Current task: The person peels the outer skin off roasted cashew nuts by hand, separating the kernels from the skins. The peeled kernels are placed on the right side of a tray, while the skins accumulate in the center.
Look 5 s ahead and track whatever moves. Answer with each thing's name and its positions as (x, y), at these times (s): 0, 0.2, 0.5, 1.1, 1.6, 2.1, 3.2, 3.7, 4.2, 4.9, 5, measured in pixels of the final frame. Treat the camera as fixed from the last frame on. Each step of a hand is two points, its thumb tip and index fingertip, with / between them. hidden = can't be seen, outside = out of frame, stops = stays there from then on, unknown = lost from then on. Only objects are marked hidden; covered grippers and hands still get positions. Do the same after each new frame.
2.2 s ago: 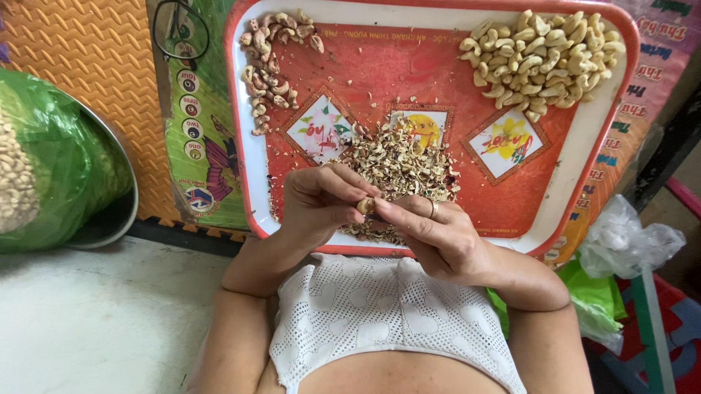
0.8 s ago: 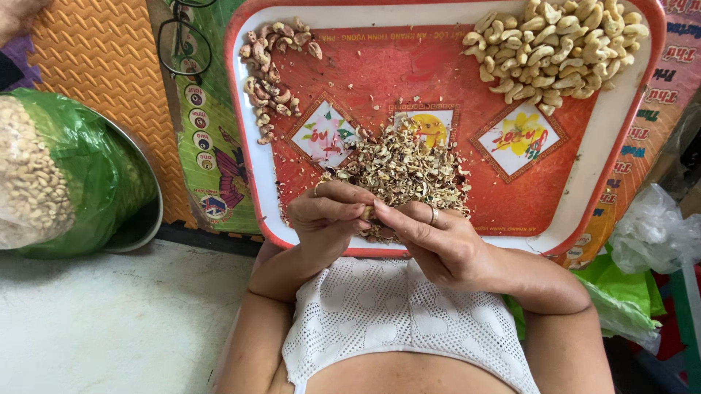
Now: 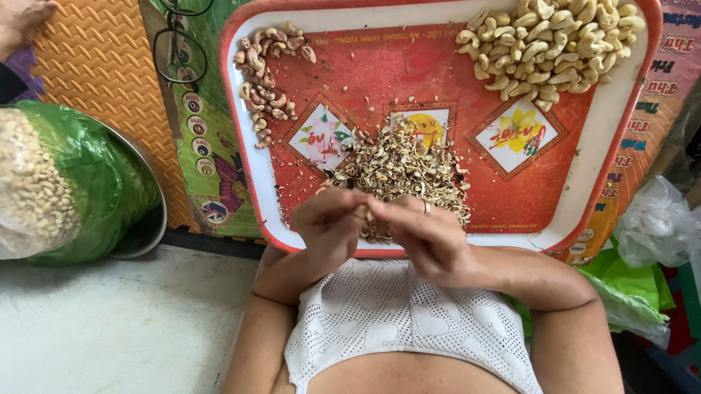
cashew nut: (361, 212) (354, 199) (360, 206) (361, 209) (367, 212) (354, 196) (361, 195) stops
small metal peeling knife: hidden (375, 197) (377, 216) hidden hidden (389, 199) (380, 210) stops
left hand: (363, 215)/(355, 202) (351, 203)/(348, 190) (357, 212)/(350, 200) (360, 218)/(351, 207) (373, 222)/(358, 214) (349, 200)/(347, 189) (352, 199)/(354, 186) (359, 207)/(354, 193) (368, 202)/(358, 190) (361, 202)/(360, 187) (360, 202)/(359, 189)
right hand: (403, 226)/(376, 208) (409, 222)/(390, 192) (398, 229)/(380, 201) (399, 224)/(378, 204) (393, 216)/(369, 202) (407, 214)/(389, 180) (398, 221)/(381, 193) (387, 218)/(366, 188) (396, 208)/(371, 180) (396, 217)/(372, 185) (394, 216)/(368, 186)

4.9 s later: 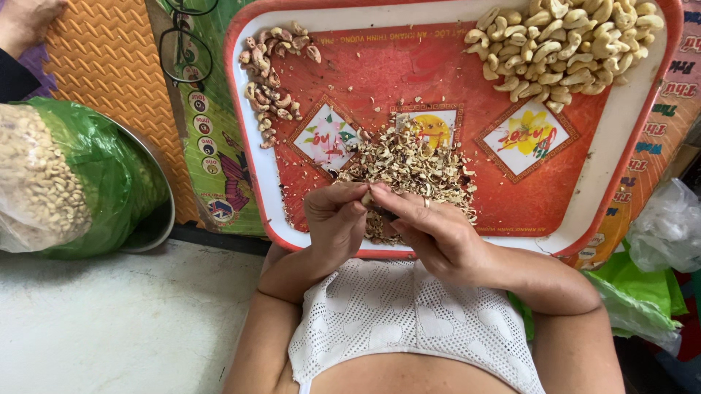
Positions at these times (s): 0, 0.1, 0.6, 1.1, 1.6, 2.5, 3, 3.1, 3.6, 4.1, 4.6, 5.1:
small metal peeling knife: (383, 211) (383, 211) (397, 202) (390, 205) (383, 209) (380, 204) (382, 203) (383, 203) (385, 202) (388, 209) (396, 219) hidden
left hand: (363, 202)/(362, 187) (362, 203)/(361, 189) (360, 193)/(363, 176) (361, 199)/(362, 182) (360, 197)/(360, 183) (357, 197)/(360, 182) (365, 193)/(364, 180) (365, 195)/(363, 184) (366, 196)/(361, 182) (373, 209)/(359, 186) (372, 216)/(366, 210) (368, 215)/(366, 205)
right hand: (396, 219)/(372, 187) (394, 218)/(368, 188) (413, 205)/(390, 176) (391, 211)/(366, 185) (395, 214)/(371, 184) (392, 214)/(370, 178) (407, 199)/(370, 184) (403, 199)/(370, 183) (398, 211)/(378, 180) (399, 215)/(376, 190) (409, 230)/(390, 200) (402, 225)/(378, 206)

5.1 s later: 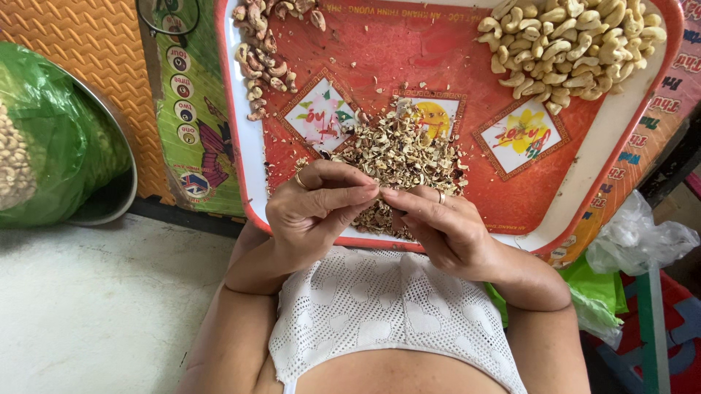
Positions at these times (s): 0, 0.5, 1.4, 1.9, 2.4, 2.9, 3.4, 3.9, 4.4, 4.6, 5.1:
cashew nut: (379, 190) (373, 195) (371, 195) (370, 201) (371, 212) (367, 196) (374, 202) (416, 124) (460, 44) (478, 11) (478, 11)
small metal peeling knife: hidden hidden hidden hidden hidden (407, 211) (416, 205) (425, 199) (447, 195) (444, 189) (440, 188)
left hand: (373, 204)/(374, 193) (369, 204)/(365, 179) (368, 194)/(366, 185) (367, 199)/(365, 192) (367, 211)/(364, 187) (368, 202)/(357, 182) (381, 214)/(369, 196) (404, 141)/(414, 127) (421, 2)/outside (245, 22)/outside (261, 14)/(267, 10)
right hand: (407, 216)/(386, 194) (405, 212)/(382, 191) (405, 221)/(388, 199) (406, 222)/(387, 200) (408, 235)/(386, 212) (420, 221)/(398, 191) (406, 222)/(386, 196) (428, 199)/(417, 175) (432, 189)/(443, 193) (432, 189)/(430, 175) (429, 188)/(424, 177)

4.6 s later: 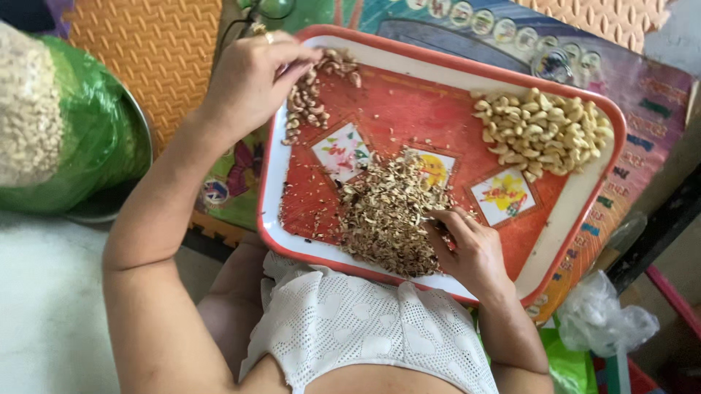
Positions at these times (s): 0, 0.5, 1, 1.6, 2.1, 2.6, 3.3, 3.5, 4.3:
cashew nut: hidden hidden (399, 207) (404, 222) (408, 214) (408, 215) (395, 207) (400, 210) (406, 211)
small metal peeling knife: (438, 228) (435, 226) (425, 232) (415, 231) (423, 224) (428, 219) (436, 213) (423, 216) (427, 218)
left hand: (312, 70)/(319, 55) (318, 68)/(325, 66) (392, 217)/(407, 190) (401, 236)/(409, 214) (400, 222)/(410, 205) (400, 226)/(405, 208) (393, 216)/(392, 197) (395, 222)/(395, 205) (395, 219)/(396, 206)
right hand: (428, 226)/(429, 214) (426, 225)/(424, 215) (432, 241)/(422, 213) (428, 238)/(417, 218) (435, 232)/(427, 208) (435, 229)/(419, 211) (446, 219)/(437, 189) (429, 226)/(426, 193) (432, 223)/(423, 196)

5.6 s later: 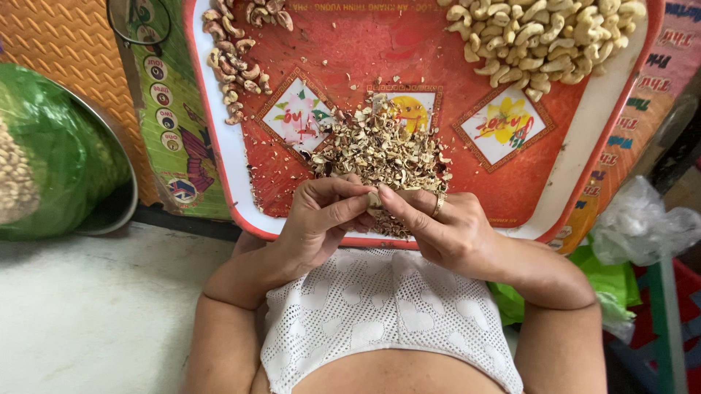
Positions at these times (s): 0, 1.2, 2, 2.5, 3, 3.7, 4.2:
cashew nut: (373, 199) (367, 198) (347, 214) (343, 214) (344, 223) (351, 215) (348, 211)
small metal peeling knife: hidden (382, 212) (364, 223) hidden hidden hidden (387, 207)
left hand: (366, 200)/(369, 191) (359, 209)/(357, 191) (338, 216)/(338, 207) (338, 210)/(341, 203) (337, 215)/(347, 206) (347, 223)/(352, 200) (347, 217)/(353, 200)
right hand: (406, 211)/(379, 195) (390, 223)/(373, 190) (371, 229)/(356, 205) (368, 226)/(347, 209) (370, 230)/(353, 217) (375, 221)/(364, 206) (394, 214)/(388, 167)

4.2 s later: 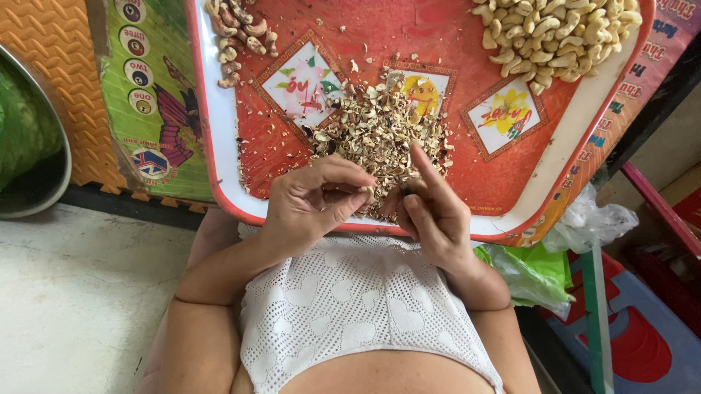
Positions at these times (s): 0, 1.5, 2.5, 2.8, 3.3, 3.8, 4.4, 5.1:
cashew nut: (367, 194) (369, 200) (371, 211) (371, 213) (376, 212) (375, 190) (382, 182) (380, 183)
small metal peeling knife: (406, 190) hidden (378, 213) (379, 216) (388, 219) hidden hidden hidden
left hand: (364, 200)/(373, 182) (357, 201)/(351, 192) (367, 208)/(366, 193) (365, 216)/(365, 205) (362, 215)/(368, 214) (370, 200)/(374, 188) (374, 192)/(378, 181) (371, 197)/(377, 192)
right hand: (411, 199)/(412, 148) (387, 213)/(373, 197) (386, 220)/(376, 201) (383, 222)/(373, 208) (394, 228)/(379, 207) (388, 198)/(379, 183) (388, 207)/(382, 184) (385, 203)/(382, 180)

